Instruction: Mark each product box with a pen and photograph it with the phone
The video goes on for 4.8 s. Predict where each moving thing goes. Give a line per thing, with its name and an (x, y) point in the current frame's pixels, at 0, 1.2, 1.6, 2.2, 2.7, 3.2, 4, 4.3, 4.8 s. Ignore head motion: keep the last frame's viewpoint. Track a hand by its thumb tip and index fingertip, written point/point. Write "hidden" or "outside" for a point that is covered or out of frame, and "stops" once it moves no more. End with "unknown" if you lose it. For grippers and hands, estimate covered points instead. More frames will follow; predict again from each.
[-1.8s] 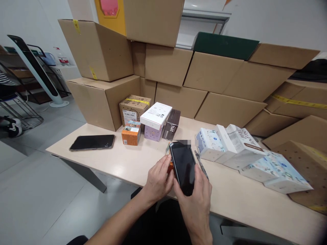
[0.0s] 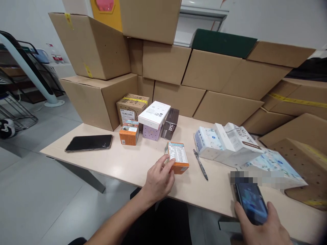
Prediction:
small orange box: (177, 157) (169, 141) (168, 139) stops
blue floral tissue pack: (207, 142) (207, 142) (207, 140) (214, 136) (188, 164) (192, 166) (186, 167) (187, 169) (189, 168)
left hand: (170, 171)/(175, 159) (164, 150)/(171, 142) (167, 155)/(168, 155) (165, 156)/(166, 156) (160, 154)/(165, 153) (168, 159)/(170, 148) (168, 162)/(171, 151) (163, 157)/(168, 150) (167, 163)/(172, 153)
right hand: (237, 199)/(269, 203) (211, 154)/(222, 146) (203, 146)/(208, 140) (214, 148)/(218, 141) (198, 178)/(197, 165) (202, 180)/(205, 171) (178, 185)/(195, 172) (202, 182)/(205, 171) (197, 183)/(213, 170)

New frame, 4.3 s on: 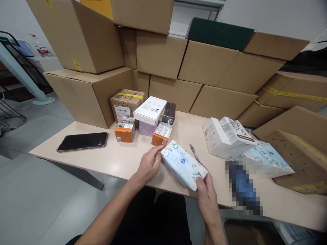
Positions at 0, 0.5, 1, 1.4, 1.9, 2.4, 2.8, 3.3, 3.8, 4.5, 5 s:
blue floral tissue pack: (184, 164) (186, 163) (187, 160) (187, 159) (190, 158) (185, 157) (185, 156) (185, 156) (189, 156) stops
black pen: (195, 154) (195, 154) (195, 154) (195, 154) (226, 163) (206, 158) (205, 158) (205, 158) (218, 159) (210, 162) (210, 162)
left hand: (160, 153)/(165, 146) (164, 159)/(169, 149) (169, 162)/(173, 153) (170, 163)/(173, 156) (174, 167)/(180, 160) (175, 168)/(180, 163) (174, 168)/(180, 162) (174, 167)/(180, 162) (174, 164)/(178, 158) (175, 167)/(179, 159) (176, 172)/(180, 166)
right hand: (199, 176)/(202, 165) (194, 176)/(209, 164) (208, 164)/(207, 159) (202, 167)/(200, 166) (216, 156)/(216, 154) (192, 152)/(191, 157) (188, 154)/(187, 159) (189, 153)/(188, 159) (212, 164)/(213, 168) (231, 181)/(258, 183) (231, 187)/(260, 189)

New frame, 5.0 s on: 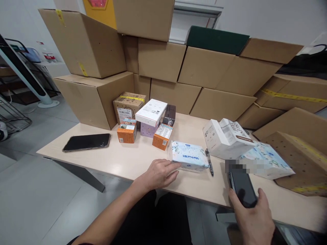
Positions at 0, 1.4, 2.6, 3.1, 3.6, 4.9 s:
black rugged phone: (242, 185) (187, 169) (202, 169) (242, 186) (239, 178) (251, 186)
blue floral tissue pack: (189, 156) (191, 153) (191, 153) (189, 155) (189, 156) (180, 126)
left hand: (176, 171)/(180, 166) (175, 171)/(178, 156) (174, 171)/(178, 155) (172, 165)/(176, 154) (174, 165)/(178, 158) (169, 165)/(174, 160)
right hand: (230, 187)/(260, 189) (179, 179)/(199, 170) (188, 179)/(217, 175) (229, 187)/(258, 188) (231, 178)/(244, 176) (206, 134)/(207, 131)

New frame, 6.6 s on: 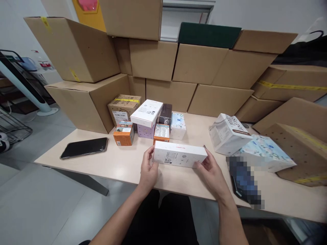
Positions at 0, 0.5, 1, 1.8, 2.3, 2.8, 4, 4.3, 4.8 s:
black pen: (205, 148) (205, 148) (205, 148) (205, 148) (208, 152) (230, 155) (205, 146) stops
flat white product box: (179, 154) (186, 151) (190, 160) (187, 152) (183, 153) (182, 153) (174, 153) stops
right hand: (197, 161)/(202, 147) (197, 162)/(198, 152) (206, 160)/(199, 155) (198, 163)/(200, 150) (206, 157)/(208, 154) (228, 154)/(224, 151) (192, 144)/(189, 152) (189, 145)/(188, 154) (189, 145)/(189, 153)

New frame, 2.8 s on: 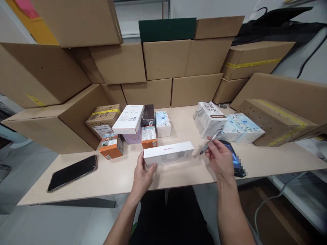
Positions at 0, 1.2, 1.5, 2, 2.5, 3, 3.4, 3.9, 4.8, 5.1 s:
black rugged phone: (235, 159) (235, 159) (235, 159) (235, 159) (235, 159) (235, 159) (222, 152) (222, 155) (175, 165) (172, 164)
black pen: (211, 142) (185, 142) (184, 143) (183, 143) (213, 139) (191, 147) (190, 155) stops
flat white product box: (168, 153) (164, 154) (164, 154) (164, 154) (168, 153) (167, 151) (166, 151) (155, 154) stops
left hand: (155, 163)/(146, 150) (154, 163)/(147, 150) (154, 164)/(147, 150) (154, 164)/(147, 150) (153, 163)/(146, 150) (152, 162)/(143, 148) (151, 165)/(137, 149) (143, 166)/(131, 155) (165, 177)/(159, 158) (164, 177)/(161, 157)
right hand: (209, 142)/(206, 139) (174, 143)/(174, 150) (172, 144)/(174, 152) (172, 144)/(174, 151) (205, 137)/(207, 144) (188, 150)/(190, 151) (213, 155)/(233, 148) (216, 160)/(236, 153) (173, 175)/(190, 161) (170, 175)/(187, 161)

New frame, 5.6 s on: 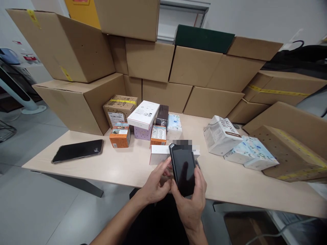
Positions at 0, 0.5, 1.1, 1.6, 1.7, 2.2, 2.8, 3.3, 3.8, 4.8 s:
black rugged phone: (183, 168) (185, 169) (188, 171) (223, 174) (235, 178) (234, 174) (242, 181) (242, 181) (242, 181) hidden
flat white product box: (162, 154) (162, 154) (162, 154) (162, 154) (162, 154) (162, 154) (179, 158) (195, 123) (188, 123) (188, 123)
white tissue pack with brown lettering: (222, 135) (222, 135) (222, 135) (222, 135) (222, 135) (222, 135) (222, 135) (222, 135) (219, 131) (203, 160)
left hand: (169, 180)/(170, 158) (168, 180)/(170, 158) (168, 181)/(170, 159) (166, 179)/(167, 160) (164, 177)/(164, 161) (162, 175)/(161, 162) (161, 178)/(164, 169) (165, 179)/(171, 173) (166, 179)/(172, 173) (148, 171)/(146, 159)
right hand: (174, 179)/(197, 169) (175, 179)/(198, 170) (175, 179)/(199, 170) (207, 179)/(239, 177) (219, 182)/(250, 180) (225, 175)/(243, 175) (196, 166)/(197, 156) (197, 130)/(202, 127) (216, 128)/(229, 124) (225, 166)/(230, 151)

